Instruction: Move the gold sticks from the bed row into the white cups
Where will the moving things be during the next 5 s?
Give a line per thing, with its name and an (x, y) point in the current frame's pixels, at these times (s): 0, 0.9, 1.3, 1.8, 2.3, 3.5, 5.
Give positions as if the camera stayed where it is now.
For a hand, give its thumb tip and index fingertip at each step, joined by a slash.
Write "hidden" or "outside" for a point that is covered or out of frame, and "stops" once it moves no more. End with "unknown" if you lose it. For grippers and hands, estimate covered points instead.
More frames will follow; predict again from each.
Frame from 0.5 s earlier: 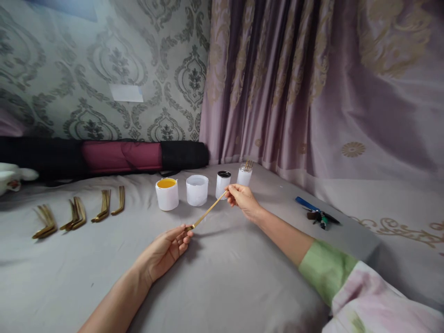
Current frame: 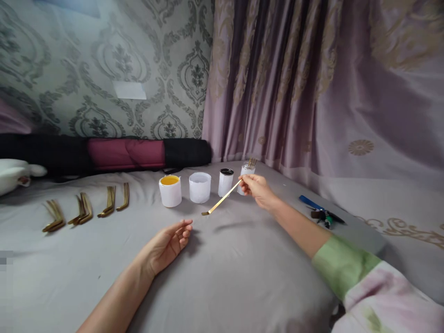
gold stick with bent tip: (223, 198) (262, 152) (264, 148) (263, 150) (262, 154) (255, 162) (252, 164)
right hand: (243, 176)/(240, 180) (281, 136)/(278, 137) (281, 132)/(276, 133) (280, 130)/(276, 132) (271, 137)/(269, 140) (257, 152)/(255, 154) (255, 159)/(253, 160)

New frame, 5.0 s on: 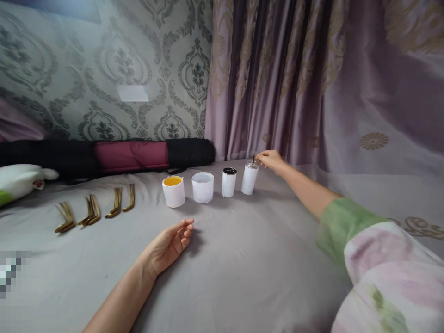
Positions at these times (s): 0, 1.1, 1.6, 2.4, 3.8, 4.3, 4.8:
left hand: (188, 224)/(192, 220) (188, 224)/(191, 221) (186, 223)/(190, 221) (182, 220)/(187, 220) (178, 215)/(179, 215) (154, 207)/(150, 206) (134, 194)/(133, 196)
right hand: (258, 157)/(256, 158) (262, 150)/(260, 157) (266, 147)/(262, 152) (245, 154)/(241, 160) (202, 207)/(199, 214) stops

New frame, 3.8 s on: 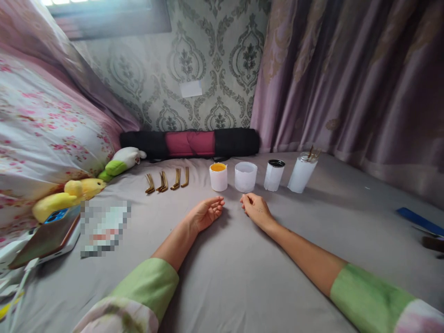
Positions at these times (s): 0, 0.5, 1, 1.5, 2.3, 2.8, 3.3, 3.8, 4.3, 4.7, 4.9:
left hand: (222, 199)/(223, 199) (203, 188)/(201, 187) (190, 175)/(189, 177) (188, 177)/(189, 176) (189, 180)/(188, 182) unknown

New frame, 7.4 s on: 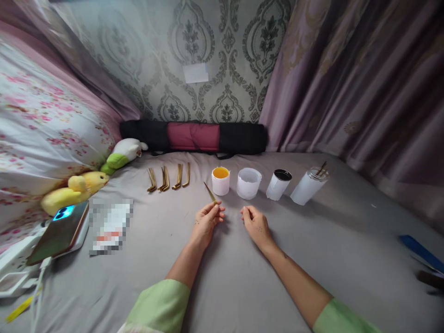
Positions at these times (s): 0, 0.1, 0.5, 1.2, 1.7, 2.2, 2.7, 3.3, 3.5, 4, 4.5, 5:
gold stick with bent tip: (211, 193) (211, 193) (207, 189) (212, 183) (224, 183) (237, 192) (242, 205) (252, 205) stops
left hand: (220, 206)/(221, 202) (220, 207)/(222, 202) (218, 207)/(218, 199) (217, 209)/(220, 201) (222, 213)/(227, 205) (224, 216)/(231, 209) (227, 220)/(234, 212) (229, 220)/(235, 214) (228, 220)/(235, 214) (228, 217)/(232, 211) (230, 213)/(232, 211) (232, 214)/(236, 215)
right hand: (245, 209)/(241, 214) (245, 209)/(241, 213) (246, 209)/(241, 213) (247, 208)/(241, 212) (246, 209)/(242, 210) (247, 208)/(242, 208) (247, 208)/(243, 205) (248, 207)/(243, 206) (247, 208)/(243, 207) (248, 207)/(245, 206) stops

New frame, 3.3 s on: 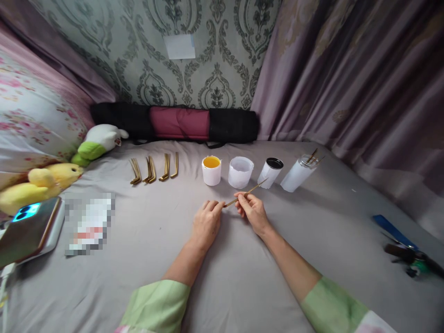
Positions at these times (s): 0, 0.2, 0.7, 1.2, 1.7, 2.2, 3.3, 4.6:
gold stick with bent tip: (244, 194) (244, 194) (245, 194) (249, 193) (247, 195) (249, 198) (248, 201) (254, 201)
left hand: (221, 210)/(228, 204) (221, 210)/(227, 203) (220, 207)/(224, 201) (223, 204)/(224, 201) (224, 204)/(229, 205) (230, 210)/(233, 209) stops
right hand: (241, 197)/(235, 196) (240, 198)/(235, 196) (241, 196)/(237, 196) (244, 195)/(240, 194) (243, 197)/(239, 197) (246, 200)/(241, 201) (267, 188)/(261, 189) (285, 186)/(275, 189)

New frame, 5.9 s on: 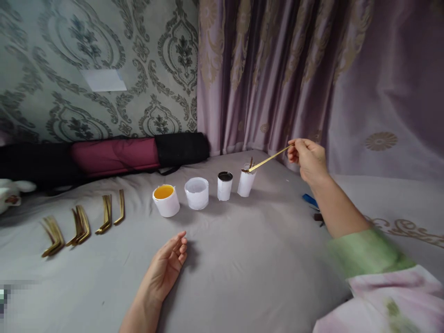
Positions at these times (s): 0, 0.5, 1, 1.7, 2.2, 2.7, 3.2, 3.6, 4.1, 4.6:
gold stick with bent tip: (268, 160) (273, 150) (272, 150) (263, 158) (258, 160) (256, 164) stops
right hand: (297, 140)/(290, 144) (302, 130)/(295, 133) (297, 129)/(291, 134) (276, 138)/(271, 142) (265, 146)/(261, 150) (261, 153)/(257, 156) (258, 158)/(255, 161) stops

